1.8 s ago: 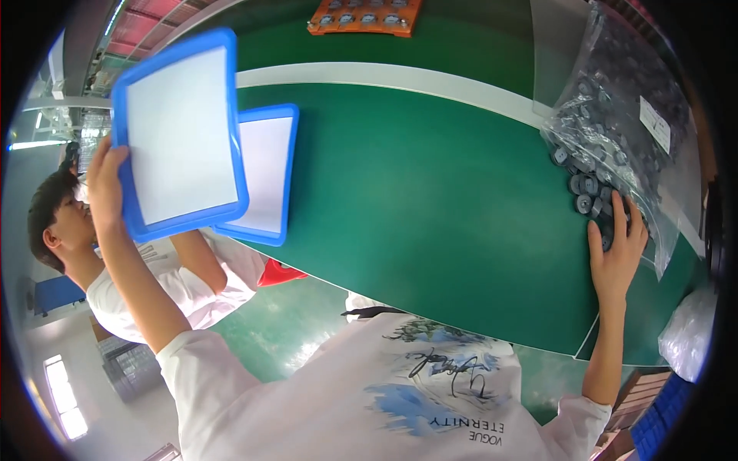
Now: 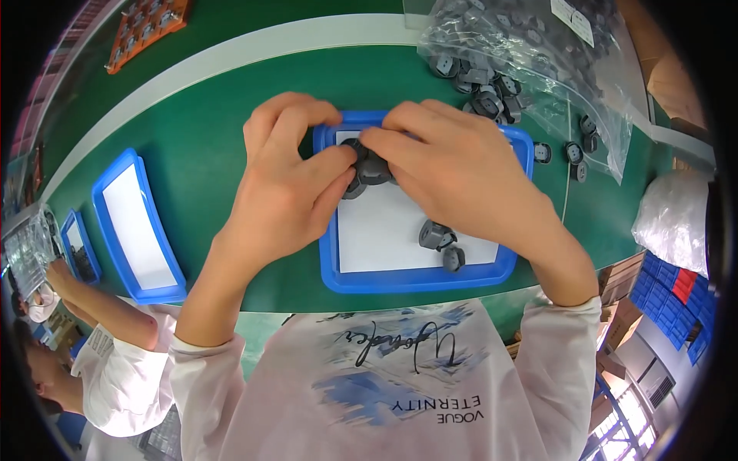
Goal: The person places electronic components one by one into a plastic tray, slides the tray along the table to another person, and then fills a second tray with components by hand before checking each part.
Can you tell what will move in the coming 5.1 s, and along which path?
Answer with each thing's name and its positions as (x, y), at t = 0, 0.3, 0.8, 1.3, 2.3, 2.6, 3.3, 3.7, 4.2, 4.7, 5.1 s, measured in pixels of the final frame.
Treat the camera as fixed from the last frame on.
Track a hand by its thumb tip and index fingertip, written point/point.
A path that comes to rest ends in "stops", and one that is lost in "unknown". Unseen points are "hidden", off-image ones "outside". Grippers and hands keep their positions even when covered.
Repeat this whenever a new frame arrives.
gray plastic component: (374, 167) (410, 183) (390, 167) (369, 151) (376, 155) (376, 155) (378, 150) (384, 144) stops
gray plastic component: (352, 184) (352, 184) (344, 190) (338, 192) (356, 199) (350, 196) (350, 196) (352, 198) (349, 179) (351, 173) (351, 173)
gray plastic component: hidden hidden (396, 219) (396, 219) (398, 218) (393, 203) (388, 202) (391, 196) (381, 183) (379, 172) (383, 173)
left hand: (327, 171)/(344, 149) (338, 163)/(340, 145) (335, 163)/(340, 150) (328, 168)/(333, 153) (338, 192)/(345, 182) (331, 178)/(338, 164) (336, 202)/(337, 184) (334, 208)/(342, 191) (331, 203)/(354, 189) (330, 190)/(347, 166) (365, 262)/(385, 245)
right hand: (405, 162)/(382, 139) (405, 199)/(413, 171) (382, 162)/(385, 148) (380, 172)/(371, 157) (399, 232)/(402, 210) (398, 222)/(394, 197) (391, 175)/(386, 160) (403, 211)/(400, 193) (396, 201)/(393, 193) (393, 196)/(391, 183) (426, 236)/(418, 214)

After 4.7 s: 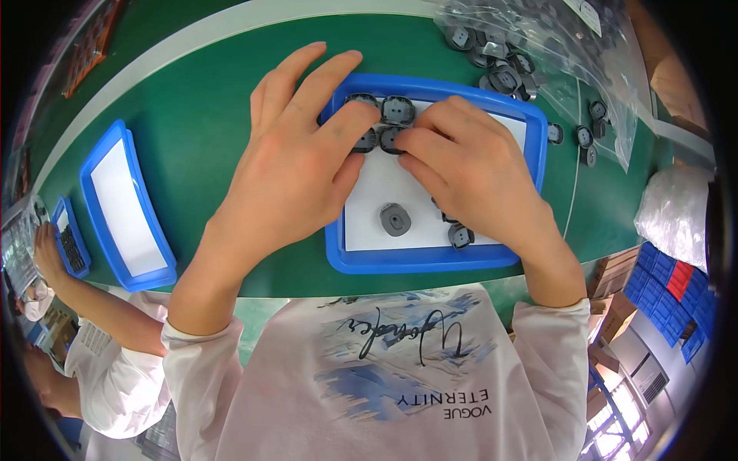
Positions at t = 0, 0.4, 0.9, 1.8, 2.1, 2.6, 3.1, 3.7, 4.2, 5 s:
gray plastic component: (394, 219) (399, 215) (368, 185) (364, 171) (363, 172) (363, 172) (361, 188) (361, 181) (362, 174) (362, 174)
gray plastic component: hidden (442, 199) (426, 189) (396, 170) stops
gray plastic component: (460, 235) (460, 235) (460, 235) (460, 235) (460, 235) (371, 224) (374, 225) (366, 237) (356, 223) (363, 201)
gray plastic component: hidden hidden hidden hidden hidden hidden hidden hidden (435, 203) (395, 201)
left hand: (341, 155)/(363, 125) (379, 239)/(402, 218) (349, 202)/(358, 183) (344, 191)/(353, 176) (360, 200)/(367, 182) (357, 250)/(387, 231) (357, 243)/(371, 227) (354, 199)/(345, 194) (357, 251)/(365, 231) (354, 225)/(357, 212)
right hand: (412, 163)/(411, 148) (447, 210)/(440, 183) (435, 214)/(421, 202) (413, 192)/(419, 184) (425, 193)/(426, 173) (479, 190)/(474, 163) (448, 266)/(439, 262) (457, 193)/(459, 174) (450, 225)/(455, 216) (430, 224)/(429, 202)

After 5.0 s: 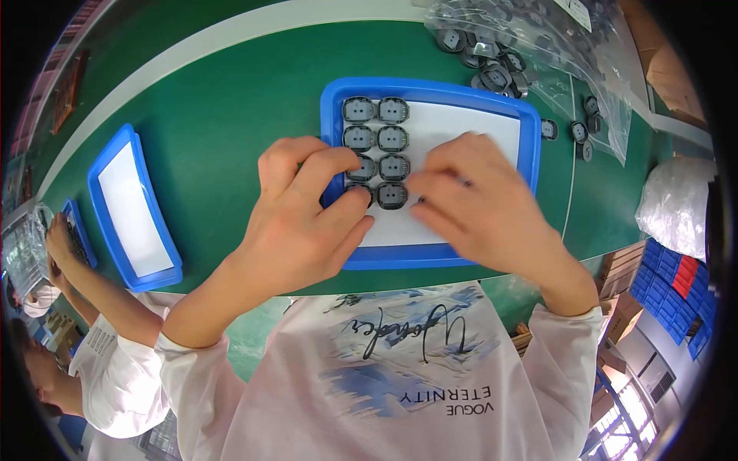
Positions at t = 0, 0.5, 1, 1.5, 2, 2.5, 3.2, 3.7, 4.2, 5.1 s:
gray plastic component: hidden hidden (410, 232) (390, 224) hidden hidden (392, 220) stops
gray plastic component: hidden hidden hidden hidden (380, 209) (407, 168) (441, 118) (426, 114) (426, 113) hidden
gray plastic component: hidden hidden hidden hidden (433, 205) (487, 153) (469, 131) (457, 117) (452, 114) (464, 113)
gray plastic component: hidden hidden hidden hidden hidden (462, 227) (462, 227) (462, 227) (462, 227) (474, 182)
left hand: (351, 216)/(353, 202) (424, 228)/(438, 209) (355, 248)/(367, 229) (344, 245)/(365, 226) (387, 238)/(411, 215) (439, 166)/(453, 142) (432, 136)/(441, 119) (416, 127)/(422, 114) (418, 124)/(429, 110) (463, 122)/(488, 94)
right hand: (425, 214)/(422, 191) (476, 213)/(475, 184) (434, 260)/(425, 246) (406, 253)/(401, 242) (436, 213)/(433, 184) (493, 160)/(488, 142) (486, 154)/(486, 141) (458, 135)/(466, 123) (474, 134)/(470, 130) (469, 211)/(475, 193)

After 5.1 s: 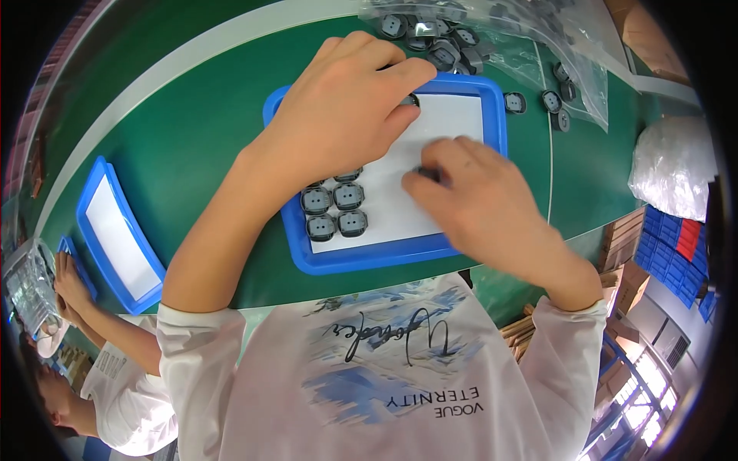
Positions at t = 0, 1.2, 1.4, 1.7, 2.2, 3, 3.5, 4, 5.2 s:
gray plastic component: (429, 175) (437, 104) stops
gray plastic component: (514, 103) (519, 105) (533, 121) (537, 147) (477, 119) (469, 111) (465, 106) stops
gray plastic component: hidden hidden hidden (194, 145) (203, 145) (192, 156) (351, 155) (378, 132) (375, 135)
gray plastic component: hidden hidden (301, 37) (211, 120) (211, 120) (194, 125) (532, 160) (539, 161) (409, 133)
left hand: (403, 112)/(425, 76) (446, 49)/(439, 33) (277, 23)/(271, 11) (167, 151)/(164, 136) (202, 159)/(197, 148) (186, 180)/(180, 171) (328, 183)/(338, 169) (373, 151)/(382, 142) (375, 33)/(387, 15)
right hand: (425, 208)/(428, 187) (518, 119)/(516, 91) (536, 137)/(539, 113) (535, 166)/(538, 152) (501, 136)/(504, 124) (200, 120)/(192, 113) (529, 177)/(530, 150) (541, 175)/(548, 165) (507, 47)/(500, 31)

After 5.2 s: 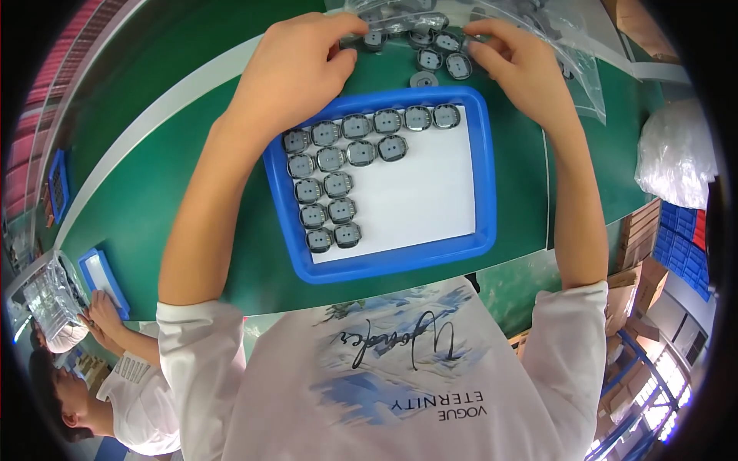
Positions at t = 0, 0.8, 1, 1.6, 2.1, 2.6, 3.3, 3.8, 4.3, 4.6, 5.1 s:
gray plastic component: (349, 41) (226, 105) (207, 124) (210, 128) (428, 145) (422, 134) (420, 141) stops
gray plastic component: hidden hidden (490, 28) (546, 55) (460, 155) (449, 135) stops
gray plastic component: (374, 39) (318, 93) (318, 93) (318, 93) (318, 93) (318, 93) (300, 92) (225, 142) (226, 154) (226, 158) (371, 189)
gray plastic component: hidden hidden hidden (491, 55) (491, 55) (491, 55) (506, 54) (513, 156) (517, 133) (519, 132) (400, 189)
left hand: (345, 57)/(354, 37) (230, 111)/(225, 89) (207, 129)/(199, 107) (207, 143)/(195, 125) (427, 164)/(439, 152) (424, 145)/(432, 131) (292, 82)/(280, 77) (229, 147)/(231, 125) (222, 167)/(219, 152) (220, 174)/(221, 160) (351, 217)/(355, 206)
right hand: (478, 48)/(470, 33) (457, 33)/(468, 22) (492, 32)/(493, 9) (536, 67)/(545, 43) (479, 174)/(475, 156) (484, 144)/(480, 132) (511, 73)/(506, 38) (510, 166)/(513, 127) (529, 134)/(534, 125) (518, 146)/(524, 135) (415, 212)/(409, 207)

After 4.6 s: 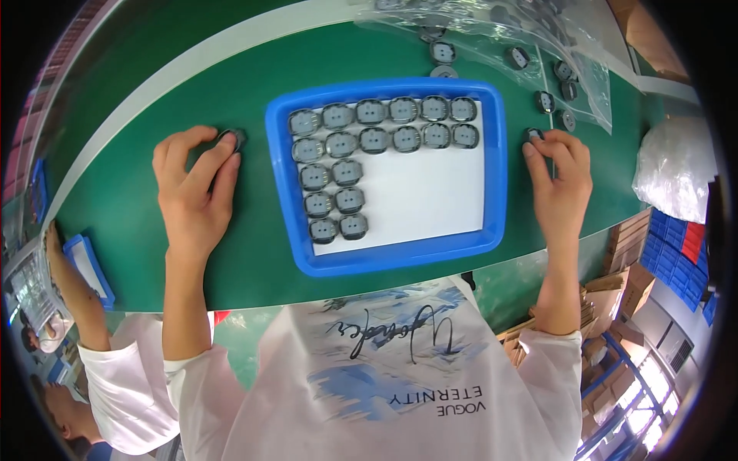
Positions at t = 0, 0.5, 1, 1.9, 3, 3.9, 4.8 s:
gray plastic component: (231, 139) (384, 181) (381, 176) (376, 168) stops
gray plastic component: (534, 137) (415, 184) (407, 166) stops
gray plastic component: (544, 101) (544, 101) (544, 101) (541, 120) (472, 176) (465, 163) (465, 163)
gray plastic component: (518, 56) (518, 56) (518, 56) (518, 56) (518, 56) (525, 60) (209, 146)
gray plastic component: hidden hidden hidden (523, 94) (523, 94) (547, 103) (520, 151)
left hand: (226, 156)/(228, 141) (368, 210)/(376, 199) (378, 175)/(374, 159) (499, 77)/(480, 68) (442, 188)/(469, 166) (521, 94)/(530, 79) (211, 149)/(202, 143)
right hand: (533, 151)/(540, 141) (434, 209)/(430, 204) (441, 155)/(448, 140) (547, 128)/(544, 109) (491, 199)/(492, 189) (553, 116)/(560, 99) (524, 167)/(529, 156)

